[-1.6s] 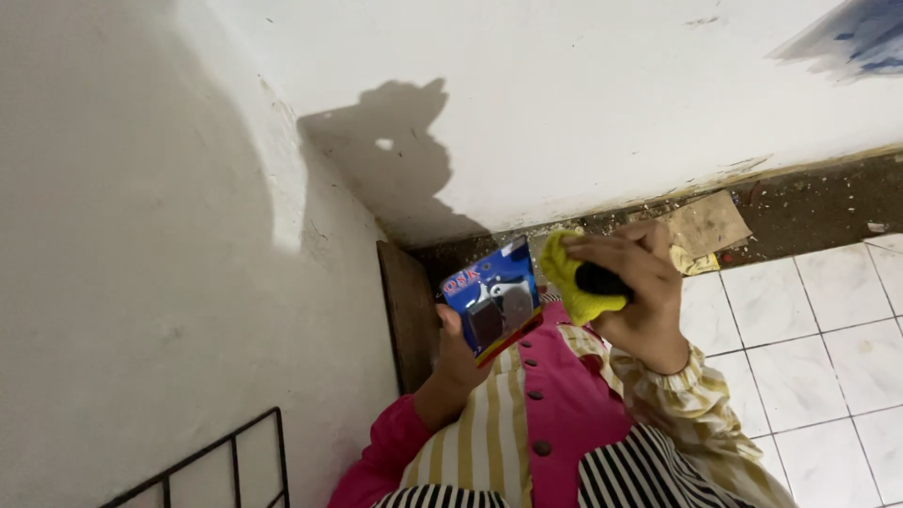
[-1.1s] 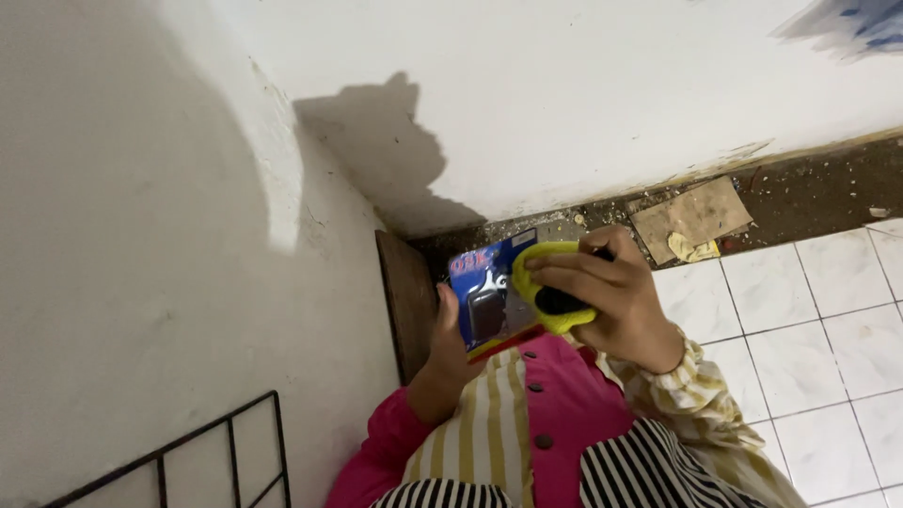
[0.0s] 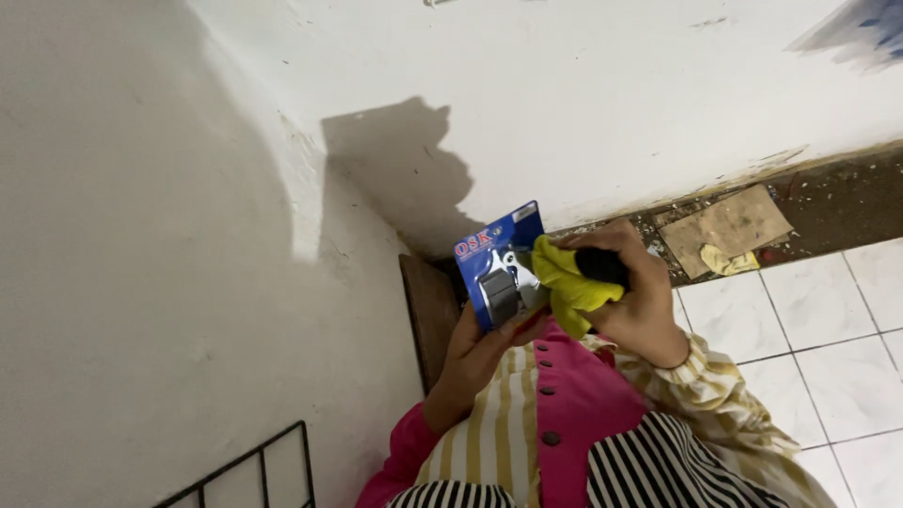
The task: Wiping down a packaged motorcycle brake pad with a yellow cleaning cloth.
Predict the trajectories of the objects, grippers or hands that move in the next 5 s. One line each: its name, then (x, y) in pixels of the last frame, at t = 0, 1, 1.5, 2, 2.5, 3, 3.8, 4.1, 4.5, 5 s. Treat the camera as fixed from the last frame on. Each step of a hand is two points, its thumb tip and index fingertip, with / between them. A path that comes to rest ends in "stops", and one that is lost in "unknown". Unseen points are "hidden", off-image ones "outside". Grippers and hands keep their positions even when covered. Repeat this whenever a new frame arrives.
blue OSK brake pad package: (505, 271) (493, 267) (493, 261) (485, 253) (469, 250) (506, 255) (510, 246) (516, 249) (504, 250) (469, 264)
yellow and black cleaning cloth: (577, 282) (568, 266) (544, 251) (543, 250) (529, 302) (548, 294) (543, 278) (546, 283) (532, 300) (550, 296)
left hand: (511, 322)/(508, 281) (498, 317)/(505, 280) (498, 307)/(497, 277) (490, 307)/(497, 297) (488, 307)/(495, 288) (503, 320)/(509, 329) (498, 324)/(511, 308) (504, 318)/(512, 299) (496, 320)/(499, 321) (491, 321)/(482, 284)
right hand: (558, 277)/(573, 247) (544, 281)/(557, 234) (516, 268)/(529, 229) (522, 271)/(530, 224) (528, 306)/(520, 271) (540, 300)/(532, 267) (538, 298)/(525, 253) (538, 305)/(522, 278) (536, 329)/(513, 297) (523, 319)/(527, 285)

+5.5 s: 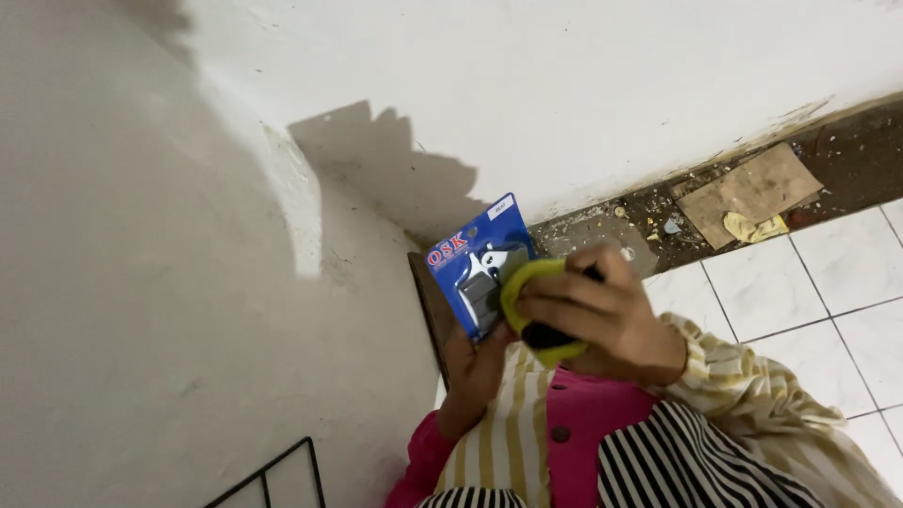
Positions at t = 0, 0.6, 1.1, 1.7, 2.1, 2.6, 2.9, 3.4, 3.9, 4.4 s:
blue OSK brake pad package: (484, 268) (475, 267) (487, 270) (493, 254) (454, 246) (451, 242) (499, 246) (511, 241) (506, 241) (522, 245)
yellow and black cleaning cloth: (543, 313) (548, 303) (558, 279) (581, 276) (532, 305) (530, 293) (542, 283) (535, 308) (523, 315) (546, 283)
left hand: (503, 333)/(505, 304) (497, 328)/(502, 300) (511, 345)/(507, 310) (493, 316)/(486, 300) (476, 318)/(478, 301) (476, 316)/(487, 309) (485, 319)/(507, 315) (492, 323)/(491, 289) (484, 323)/(486, 288) (497, 326)/(501, 300)
right hand: (516, 337)/(519, 308) (531, 318)/(535, 284) (541, 294)/(539, 251) (553, 277)/(564, 240) (525, 321)/(520, 286) (515, 312)/(515, 271) (528, 306)/(527, 261) (524, 330)/(518, 280) (498, 318)/(504, 289) (535, 314)/(532, 259)

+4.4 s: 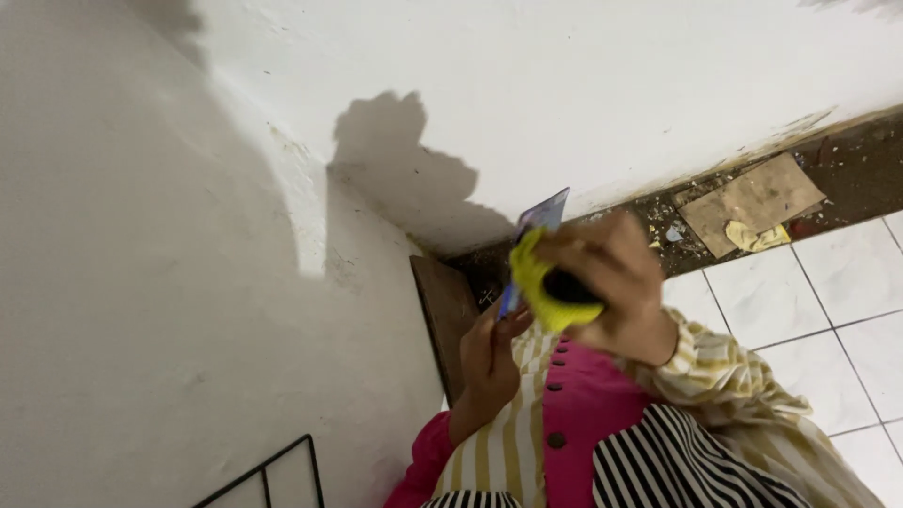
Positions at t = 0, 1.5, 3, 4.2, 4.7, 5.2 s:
blue OSK brake pad package: (529, 247) (498, 258) (484, 270) (476, 272) (470, 275) (467, 271)
yellow and black cleaning cloth: (553, 282) (568, 257) (549, 275) (528, 301) (512, 337) (525, 320)
left hand: (503, 326)/(507, 300) (468, 318)/(470, 297) (500, 324)/(483, 287) (502, 331)/(490, 298) (490, 331)/(472, 291) (492, 329)/(465, 292)
right hand: (541, 312)/(539, 259) (564, 281)/(561, 233) (527, 297)/(531, 246) (512, 316)/(514, 272) (494, 338)/(493, 307) (502, 321)/(507, 290)

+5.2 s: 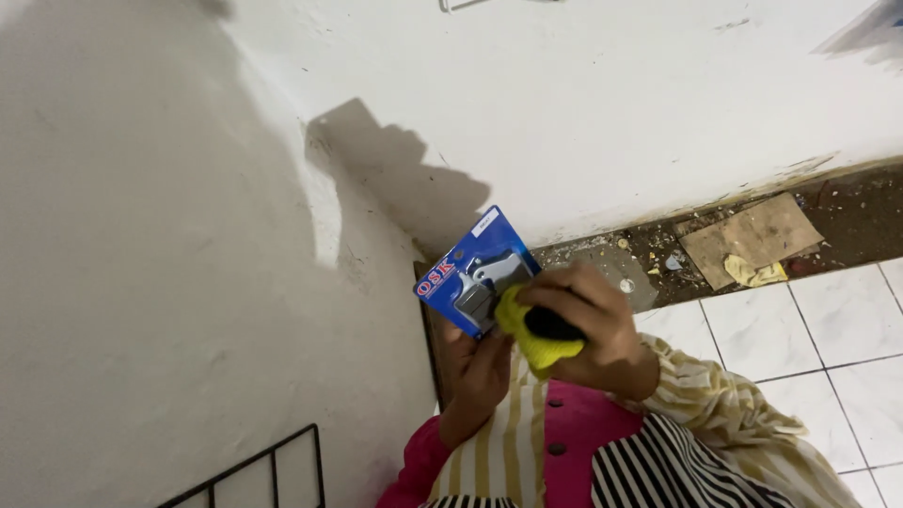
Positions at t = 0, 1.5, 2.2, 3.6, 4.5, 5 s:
blue OSK brake pad package: (480, 277) (487, 286) (500, 292) (507, 282) (504, 278) (498, 278)
yellow and black cleaning cloth: (538, 329) (527, 334) (559, 289) (520, 349) (527, 331) (533, 308)
left hand: (500, 336)/(477, 297) (504, 335)/(497, 310) (515, 338)/(507, 306) (506, 344)/(504, 325) (507, 335)/(498, 329) (503, 332)/(495, 298)
right hand: (513, 328)/(522, 298) (522, 359)/(518, 302) (535, 317)/(543, 264) (521, 373)/(514, 313) (521, 355)/(517, 297) (525, 338)/(520, 278)

